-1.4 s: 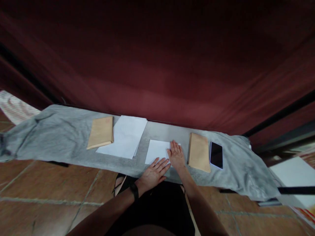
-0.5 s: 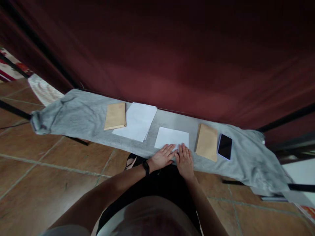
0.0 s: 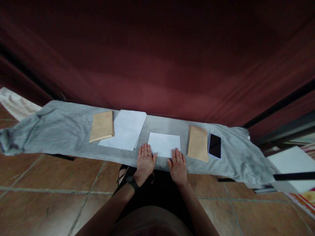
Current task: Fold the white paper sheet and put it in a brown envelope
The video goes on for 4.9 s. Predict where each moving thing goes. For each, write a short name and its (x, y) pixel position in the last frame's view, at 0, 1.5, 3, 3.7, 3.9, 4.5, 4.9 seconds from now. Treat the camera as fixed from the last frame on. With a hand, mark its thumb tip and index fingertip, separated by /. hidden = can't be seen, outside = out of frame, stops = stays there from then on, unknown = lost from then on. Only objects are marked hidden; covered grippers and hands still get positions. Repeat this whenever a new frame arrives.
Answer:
left hand: (155, 155)/(150, 144) (161, 145)/(163, 136) (163, 157)/(165, 147) (164, 164)/(163, 151) (163, 164)/(160, 150) (157, 160)/(151, 147) (153, 155)/(149, 145)
right hand: (169, 161)/(173, 151) (164, 142)/(165, 136) (164, 156)/(163, 148) (167, 162)/(171, 151) (169, 162)/(173, 152) (173, 163)/(177, 153) (175, 162)/(180, 152)

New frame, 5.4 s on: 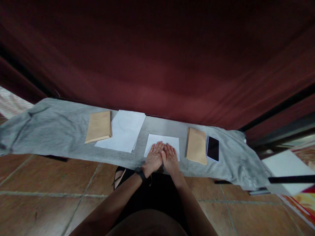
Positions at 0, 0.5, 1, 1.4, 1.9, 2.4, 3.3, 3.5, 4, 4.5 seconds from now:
left hand: (161, 154)/(164, 145) (160, 145)/(163, 138) (157, 144)/(156, 136) (151, 146)/(150, 137) (151, 151)/(150, 141) (158, 157)/(157, 148) (167, 158)/(168, 148) (168, 153)/(167, 144) (169, 149)/(169, 140) (168, 162)/(171, 154)
right hand: (163, 153)/(164, 146) (163, 143)/(164, 138) (166, 144)/(170, 138) (169, 147)/(175, 141) (170, 155)/(175, 147) (166, 161)/(170, 151) (171, 163)/(176, 154) stops

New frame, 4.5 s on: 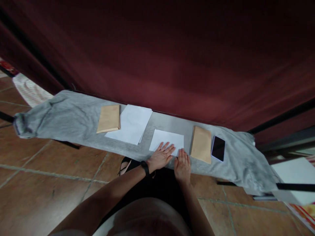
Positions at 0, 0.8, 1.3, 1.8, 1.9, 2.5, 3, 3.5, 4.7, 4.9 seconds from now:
folded white paper sheet: (167, 142) (167, 142) (167, 142) (168, 141) (171, 138) (171, 136) (168, 145) (170, 144) (163, 144) (161, 142)
left hand: (172, 157)/(175, 149) (171, 166)/(173, 155) (169, 165)/(171, 154) (162, 155)/(161, 146) (161, 153)/(161, 144) (155, 136)/(161, 135) (150, 139)/(151, 138) (161, 143)/(163, 137) (155, 144)/(153, 136) (152, 141)/(151, 129)
right hand: (177, 160)/(180, 150) (180, 152)/(183, 147) (181, 150)/(181, 151) (183, 146)/(181, 149) (185, 143)/(184, 145) (171, 146)/(168, 146) (166, 154)/(163, 153) (175, 148)/(173, 147) (165, 160)/(162, 151) (169, 157)/(165, 150)

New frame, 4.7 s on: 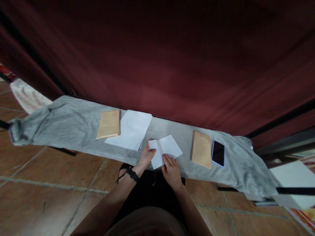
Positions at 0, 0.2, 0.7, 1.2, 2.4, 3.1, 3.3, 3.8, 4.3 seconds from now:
left hand: (155, 150)/(153, 141) (152, 147)/(151, 134) (165, 155)/(167, 148) (165, 160)/(168, 151) (165, 161)/(167, 152) (157, 151)/(155, 140) (155, 150)/(152, 140) (160, 153)/(161, 143) (163, 158)/(162, 147)
right hand: (166, 166)/(162, 157) (170, 163)/(166, 155) (168, 155)/(169, 146) (174, 154)/(176, 146) (167, 141)/(164, 139) (168, 149)/(171, 141) (171, 150)/(175, 143) (168, 154)/(170, 145) (168, 158)/(171, 149)

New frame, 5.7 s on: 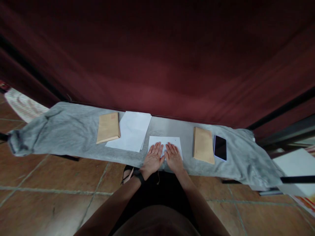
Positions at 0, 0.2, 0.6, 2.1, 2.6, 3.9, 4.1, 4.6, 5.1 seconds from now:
left hand: (164, 156)/(163, 146) (163, 156)/(163, 146) (164, 151)/(166, 142) (164, 153)/(164, 144) (163, 154)/(165, 144) (165, 153)/(163, 143) (162, 151)/(159, 141) (165, 154)/(165, 143) (168, 158)/(168, 147)
right hand: (166, 153)/(166, 145) (168, 152)/(169, 144) (169, 151)/(169, 144) (168, 148)/(167, 142) (165, 148)/(165, 141) (169, 152)/(171, 144) (171, 153)/(174, 144) (174, 155)/(177, 146) (170, 151)/(170, 143)

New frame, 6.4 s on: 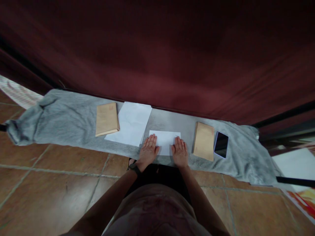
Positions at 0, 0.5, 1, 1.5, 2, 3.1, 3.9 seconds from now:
left hand: (158, 147)/(156, 137) (154, 147)/(154, 138) (163, 159)/(165, 148) (160, 160)/(159, 147) (154, 158)/(151, 145) (162, 147)/(161, 138) (163, 148)/(159, 137)
right hand: (173, 147)/(176, 138) (177, 148)/(179, 140) (167, 157)/(167, 147) (170, 159)/(171, 149) (176, 158)/(179, 148) (170, 145)/(172, 137) (176, 145)/(180, 138)

